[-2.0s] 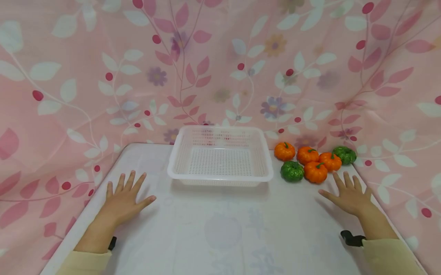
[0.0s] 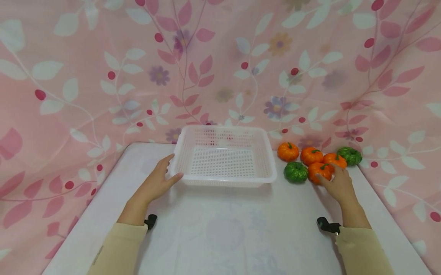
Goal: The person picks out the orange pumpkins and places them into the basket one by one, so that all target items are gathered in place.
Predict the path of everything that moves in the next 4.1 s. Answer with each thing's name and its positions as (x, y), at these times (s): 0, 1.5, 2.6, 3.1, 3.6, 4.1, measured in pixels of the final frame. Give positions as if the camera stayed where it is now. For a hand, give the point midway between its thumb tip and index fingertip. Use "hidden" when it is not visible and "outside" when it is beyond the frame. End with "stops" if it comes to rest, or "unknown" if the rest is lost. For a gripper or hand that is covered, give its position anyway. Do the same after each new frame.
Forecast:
small orange pumpkin: (319, 173) (319, 174) (319, 168) (308, 162) (291, 158) (274, 156)
right hand: (324, 169) (324, 171) (324, 164) (313, 159) (296, 156) (278, 154)

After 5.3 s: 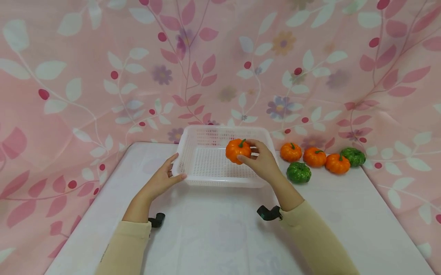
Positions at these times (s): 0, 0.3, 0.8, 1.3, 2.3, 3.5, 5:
small orange pumpkin: (238, 151) (228, 152) (215, 154) (205, 158) (204, 165) stops
right hand: (240, 149) (229, 150) (214, 152) (205, 154) (202, 162) (203, 162) (214, 154)

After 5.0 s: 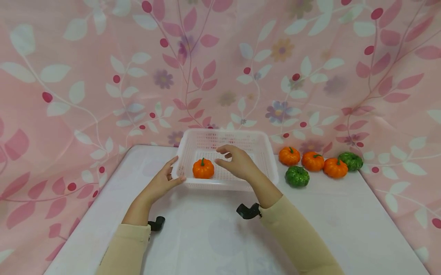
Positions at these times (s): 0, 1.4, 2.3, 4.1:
right hand: (214, 157) (265, 154) (289, 152) unknown

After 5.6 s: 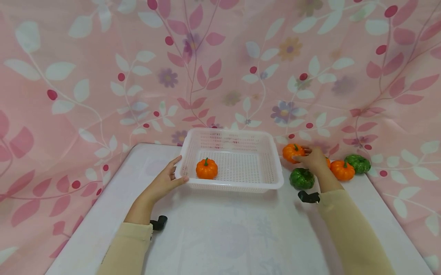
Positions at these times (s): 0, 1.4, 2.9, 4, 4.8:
small orange pumpkin: (294, 154) (291, 146) (248, 141) (231, 140) (225, 148)
right hand: (297, 152) (295, 145) (250, 139) (232, 138) (226, 146)

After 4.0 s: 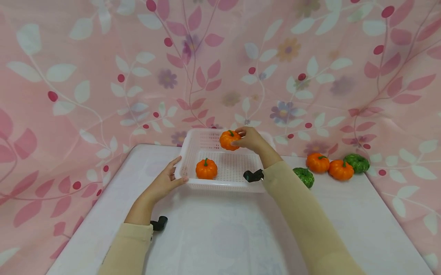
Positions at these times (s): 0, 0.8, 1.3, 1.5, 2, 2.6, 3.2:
small orange pumpkin: (231, 140) (224, 148) (222, 155) stops
right hand: (231, 138) (225, 146) (222, 151) (221, 152) (221, 152) (223, 148) (228, 142)

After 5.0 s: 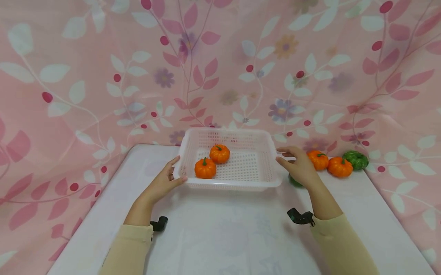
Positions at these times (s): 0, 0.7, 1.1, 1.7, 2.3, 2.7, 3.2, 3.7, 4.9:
right hand: (276, 155) (309, 167) (324, 173) (340, 176) (349, 171) (349, 168) (348, 166) (347, 166) (355, 166)

